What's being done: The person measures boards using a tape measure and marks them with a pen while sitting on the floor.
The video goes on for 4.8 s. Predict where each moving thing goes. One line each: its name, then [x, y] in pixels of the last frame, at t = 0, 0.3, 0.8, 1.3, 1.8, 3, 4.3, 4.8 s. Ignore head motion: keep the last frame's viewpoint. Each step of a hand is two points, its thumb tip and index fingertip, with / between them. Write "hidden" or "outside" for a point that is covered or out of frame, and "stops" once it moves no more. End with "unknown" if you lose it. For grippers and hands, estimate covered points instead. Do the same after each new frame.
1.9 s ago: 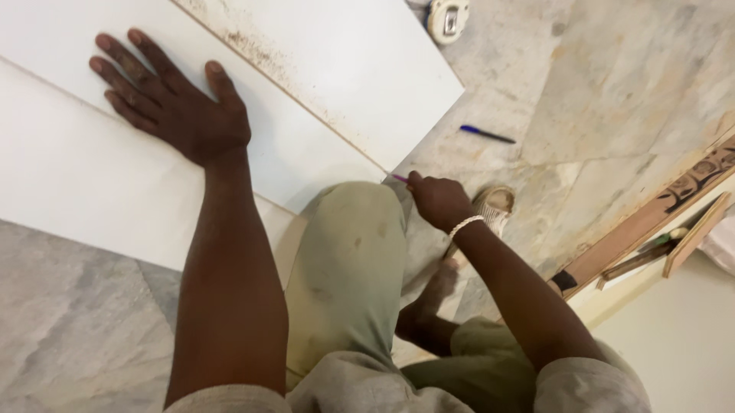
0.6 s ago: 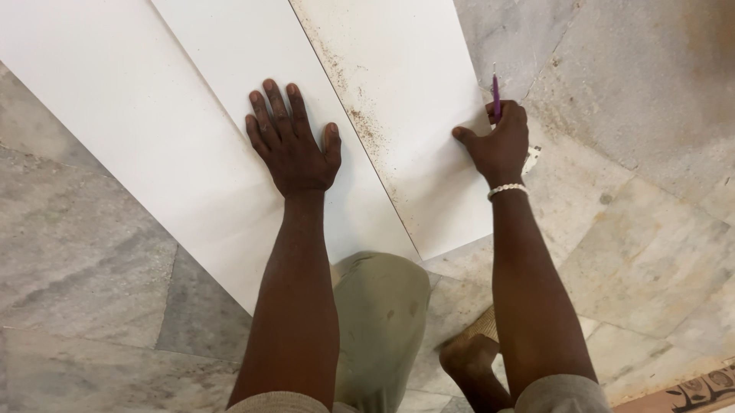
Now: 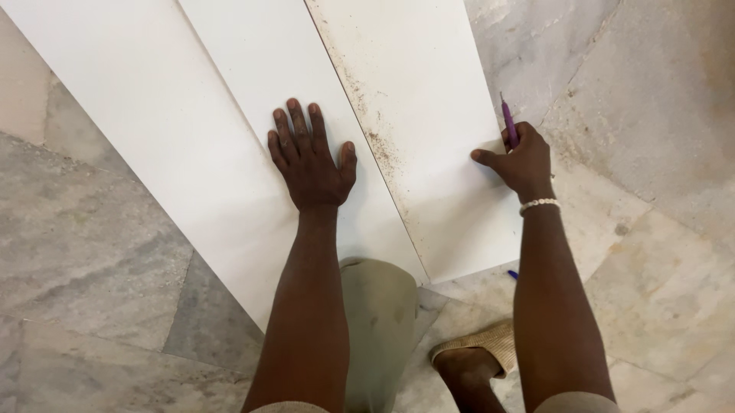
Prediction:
purple pen-shaped cutter: [509, 124] [496, 123] [493, 122] [497, 127] [507, 157] [539, 187] [624, 181] [564, 189]
narrow white laminate strip: [419, 115] [408, 110] [404, 85] [411, 89] [421, 112] [457, 184] [516, 191] [464, 164]
left hand: [347, 141]/[309, 105] [342, 142]/[304, 107] [338, 141]/[302, 106] [341, 156]/[307, 124] [426, 265]/[398, 247] [444, 290]/[416, 269] [480, 309]/[452, 284] [471, 291]/[449, 269]
right hand: [474, 155]/[506, 145] [468, 149]/[501, 145] [465, 150]/[498, 145] [466, 158]/[499, 152] [485, 181]/[497, 146] [506, 221]/[512, 185] [594, 201]/[597, 188] [549, 205]/[544, 192]

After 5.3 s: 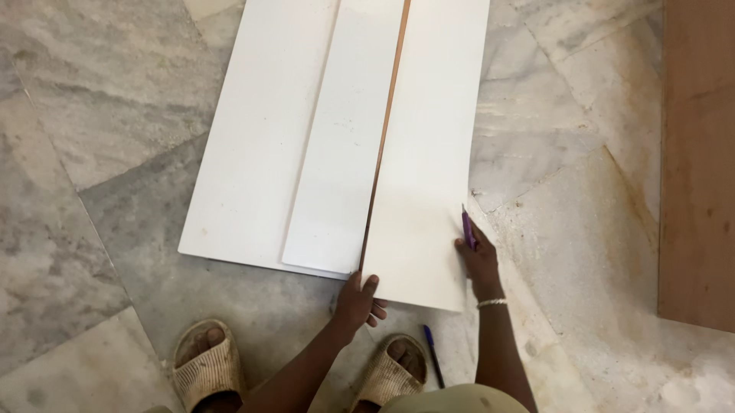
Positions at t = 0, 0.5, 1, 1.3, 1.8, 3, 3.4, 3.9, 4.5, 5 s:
purple pen-shaped cutter: [467, 229] [459, 224] [452, 223] [447, 224] [451, 223] [452, 223] [484, 220] [536, 316] [564, 266] [586, 292]
narrow white laminate strip: [434, 132] [423, 150] [422, 162] [412, 178] [412, 200] [408, 219] [423, 174] [471, 171] [530, 165] [566, 171]
left hand: [373, 276]/[375, 275] [357, 274]/[347, 250] [343, 310]/[353, 245] [365, 294]/[365, 245] [365, 289]/[365, 245] [362, 283]/[366, 259] [381, 256]/[362, 226] [429, 289]/[417, 258] [470, 272]/[457, 234] [538, 270]/[516, 233]
right hand: [455, 241]/[466, 220] [450, 233]/[466, 209] [447, 232]/[464, 210] [443, 236]/[462, 214] [446, 235]/[464, 216] [448, 233]/[465, 213] [467, 228]/[475, 221] [559, 341]/[514, 296] [553, 244]/[558, 246] [582, 268]/[583, 269]

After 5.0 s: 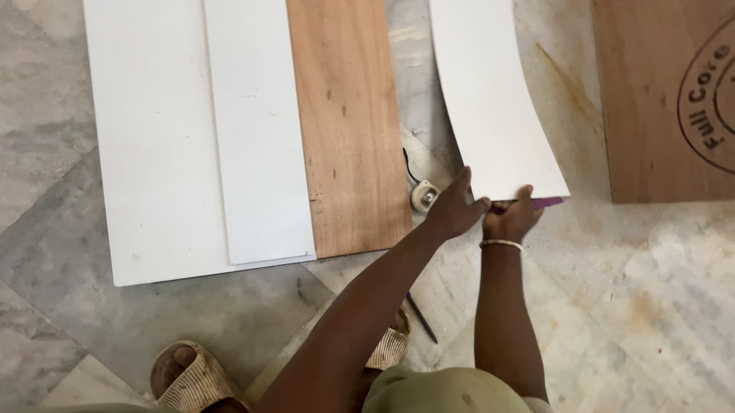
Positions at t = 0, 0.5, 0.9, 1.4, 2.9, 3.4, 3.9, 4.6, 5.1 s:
purple pen-shaped cutter: [537, 203] [461, 143] [290, 160] [318, 192] [109, 290] [255, 209] [300, 203] [269, 225] [342, 223]
narrow white laminate strip: [485, 86] [349, 92] stops
narrow thick white board: [257, 115] [257, 115] [204, 75] [198, 76] outside outside stops
large white laminate sheet: [158, 126] [158, 126] [158, 126] [158, 126] [158, 126] [188, 210] [172, 237] [155, 136] [211, 105]
left hand: [488, 195]/[461, 162] [275, 188]/[234, 165] [253, 208]/[226, 206] [226, 196]/[228, 211] [24, 283]/[1, 289] [168, 202]/[146, 195] [144, 215]/[122, 213] [146, 153]/[136, 160] [238, 175]/[229, 178]
right hand: [530, 180]/[531, 180] [449, 152]/[446, 163] [290, 168]/[302, 165] [308, 195]/[310, 208] [71, 296]/[73, 289] [244, 213]/[238, 219] [286, 198]/[282, 203] [249, 223]/[251, 217] [325, 217]/[333, 211]

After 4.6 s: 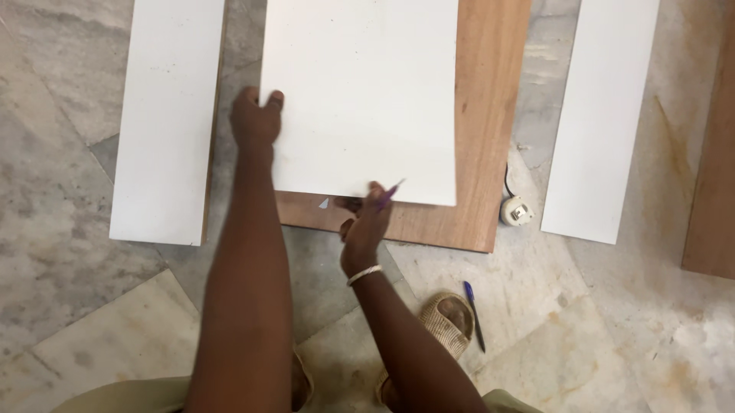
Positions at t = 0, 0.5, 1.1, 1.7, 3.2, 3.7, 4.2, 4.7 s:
purple pen-shaped cutter: [385, 198] [434, 216] [454, 203] [459, 219] [584, 179] [530, 208] [468, 188] [390, 162]
large white laminate sheet: [359, 86] [417, 72] [414, 74] [369, 71] [370, 52] stops
white and blue tape measure: [516, 212] [516, 212] [516, 212] [516, 212] [516, 212] [515, 216] [386, 163] [380, 172]
left hand: [281, 97]/[267, 101] [366, 143]/[353, 143] [371, 145]/[360, 149] [416, 164]/[412, 162] [289, 131]/[290, 134] [323, 140]/[324, 139] [404, 138]/[387, 128] [377, 147]/[371, 141]
right hand: [370, 191]/[366, 186] [421, 205]/[428, 202] [441, 196]/[445, 193] [508, 185]/[475, 175] [577, 167]/[570, 166] [505, 209]/[530, 210] [395, 153]/[378, 163] [374, 161]/[376, 169]

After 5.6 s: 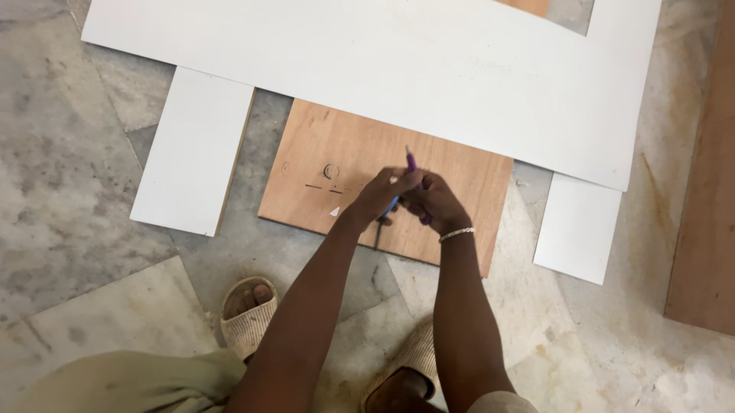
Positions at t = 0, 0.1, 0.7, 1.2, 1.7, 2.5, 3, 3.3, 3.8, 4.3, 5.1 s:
purple pen-shaped cutter: [412, 170] [415, 174] [454, 113] [388, 124] [391, 131] [387, 130] [387, 131] [389, 135] [385, 149] [383, 174] [507, 254]
white and blue tape measure: [393, 201] [388, 197] [267, 218] [263, 161] [262, 158] [255, 182] [257, 186] [257, 185] [250, 190] [368, 186] [507, 271]
left hand: [415, 176]/[404, 173] [416, 190]/[414, 192] [283, 189]/[284, 203] [266, 134]/[270, 151] [268, 131]/[260, 147] [259, 167]/[258, 171] [261, 166]/[260, 171] [261, 168]/[260, 170] [258, 173]/[256, 174] [368, 158]/[372, 160] [523, 124]/[498, 131]
right hand: [403, 186]/[396, 177] [405, 185]/[401, 184] [437, 92]/[439, 108] [377, 149]/[393, 115] [377, 149]/[396, 115] [375, 149]/[393, 116] [374, 148]/[393, 116] [377, 149]/[394, 122] [379, 160]/[393, 136] [376, 170]/[371, 179] [496, 260]/[489, 263]

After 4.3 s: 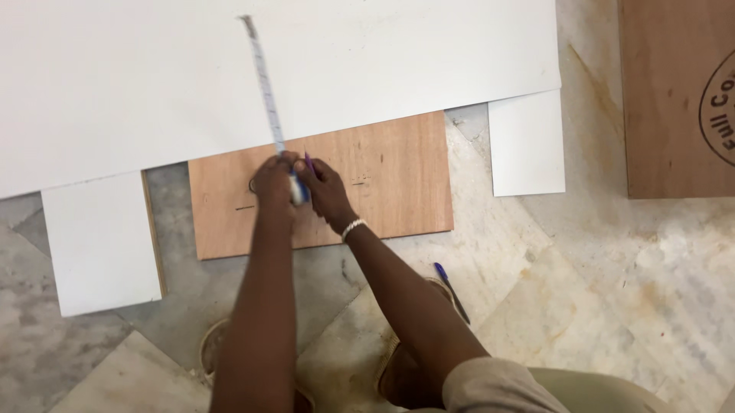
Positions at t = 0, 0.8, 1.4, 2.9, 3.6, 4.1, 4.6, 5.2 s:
purple pen-shaped cutter: [310, 168] [469, 196] [488, 155] [506, 154] [499, 156] [472, 135] [472, 131] [468, 139]
white and blue tape measure: [296, 189] [468, 223] [488, 179] [506, 178] [495, 175] [460, 151] [457, 145] [449, 158]
left hand: [289, 156]/[296, 155] [441, 56]/[419, 71] [441, 68]/[437, 39] [439, 73]/[435, 45] [440, 73]/[435, 44] [441, 70]/[438, 42] [441, 66]/[437, 36] [434, 71]/[428, 38]
right hand: [299, 168]/[301, 177] [459, 206]/[454, 211] [481, 158]/[478, 166] [498, 157]/[505, 168] [489, 153]/[489, 163] [460, 128]/[463, 145] [462, 124]/[466, 138] [454, 135]/[453, 140]

